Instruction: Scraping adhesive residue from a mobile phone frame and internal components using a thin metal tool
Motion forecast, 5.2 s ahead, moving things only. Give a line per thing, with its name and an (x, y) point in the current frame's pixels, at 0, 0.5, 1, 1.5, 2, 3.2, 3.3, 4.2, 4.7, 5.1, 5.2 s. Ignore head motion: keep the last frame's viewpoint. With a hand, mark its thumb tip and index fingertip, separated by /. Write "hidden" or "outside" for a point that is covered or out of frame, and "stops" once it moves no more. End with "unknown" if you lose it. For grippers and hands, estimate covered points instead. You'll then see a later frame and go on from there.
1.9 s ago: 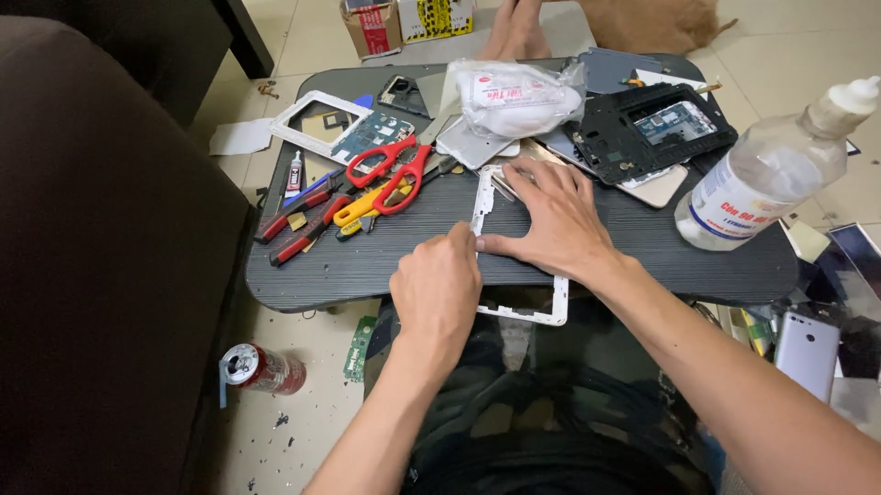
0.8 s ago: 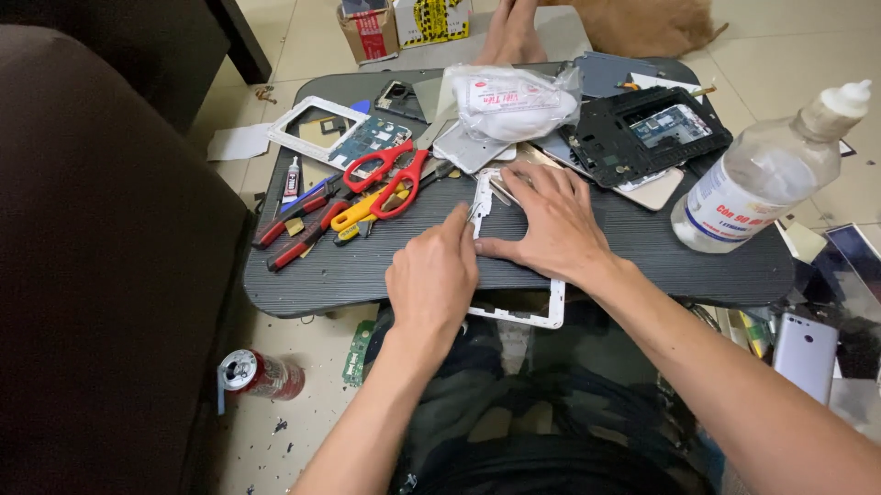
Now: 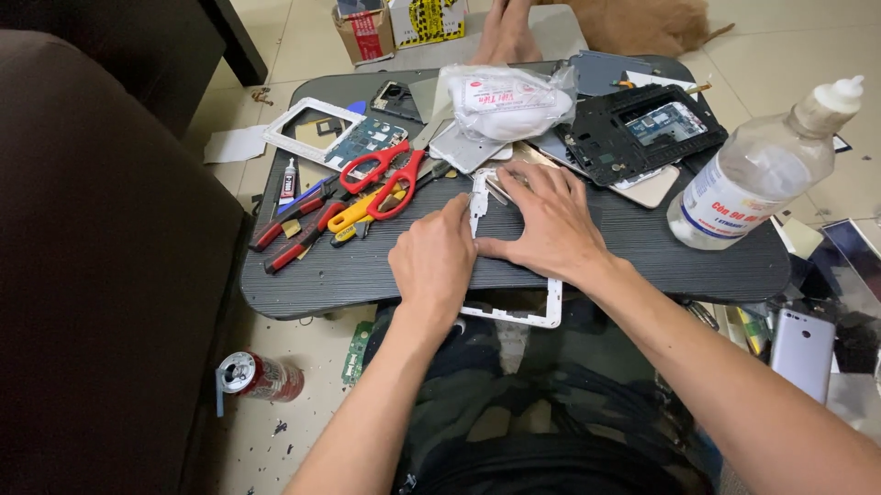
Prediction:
left hand: (462, 218)/(465, 200) (465, 217)/(466, 201) (465, 214)/(467, 201) (465, 215)/(469, 200) (465, 214)/(469, 201) (463, 210)/(471, 197) (465, 206)/(470, 194) (467, 201)/(472, 185) (468, 207)/(477, 195) (471, 204)/(476, 193) (474, 199)/(480, 187)

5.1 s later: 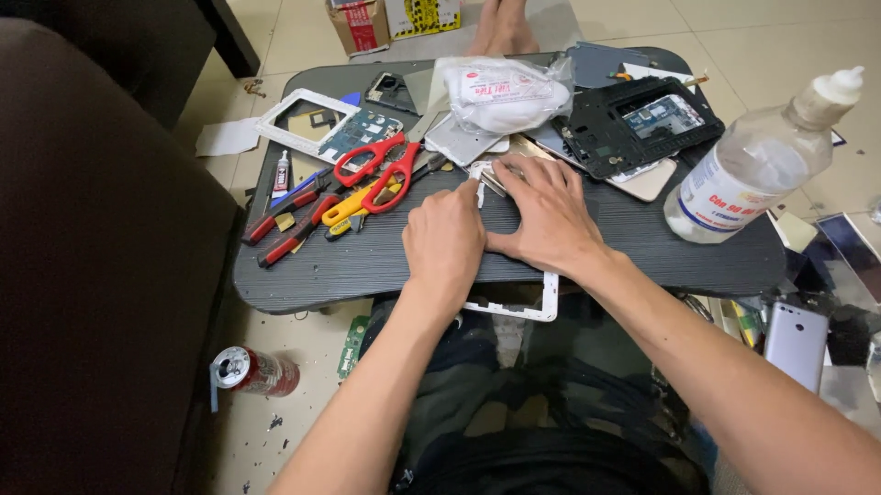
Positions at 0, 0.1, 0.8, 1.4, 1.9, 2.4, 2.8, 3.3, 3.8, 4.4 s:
left hand: (469, 200)/(474, 188) (472, 195)/(477, 183) (468, 191)/(470, 184) (464, 204)/(469, 202) (464, 202)/(467, 189) (466, 202)/(468, 186) (463, 202)/(465, 187) (485, 231)/(470, 195) (474, 226)/(469, 195) (466, 210)/(466, 192)

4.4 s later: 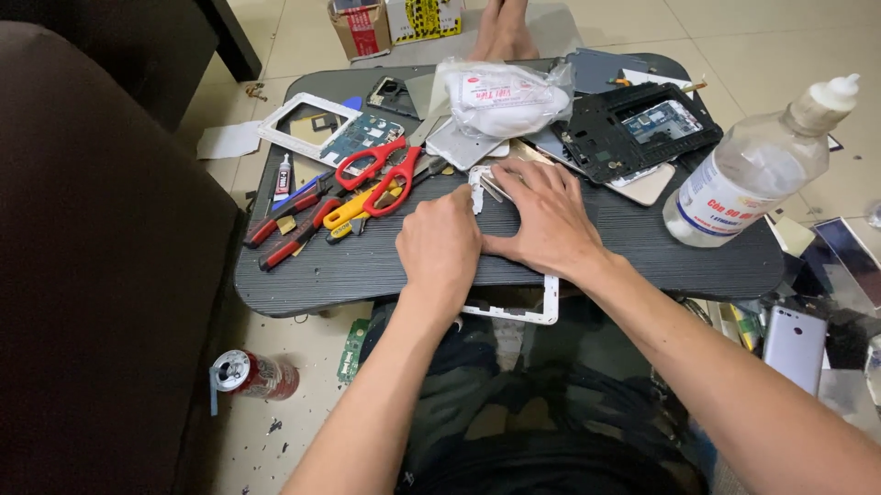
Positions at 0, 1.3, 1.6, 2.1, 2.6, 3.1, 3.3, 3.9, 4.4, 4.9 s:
left hand: (465, 211)/(465, 193) (488, 242)/(466, 205) (481, 240)/(467, 205) (475, 230)/(466, 206) (462, 218)/(465, 206) (462, 213)/(462, 196) (460, 210)/(459, 198) (457, 209)/(457, 198) stops

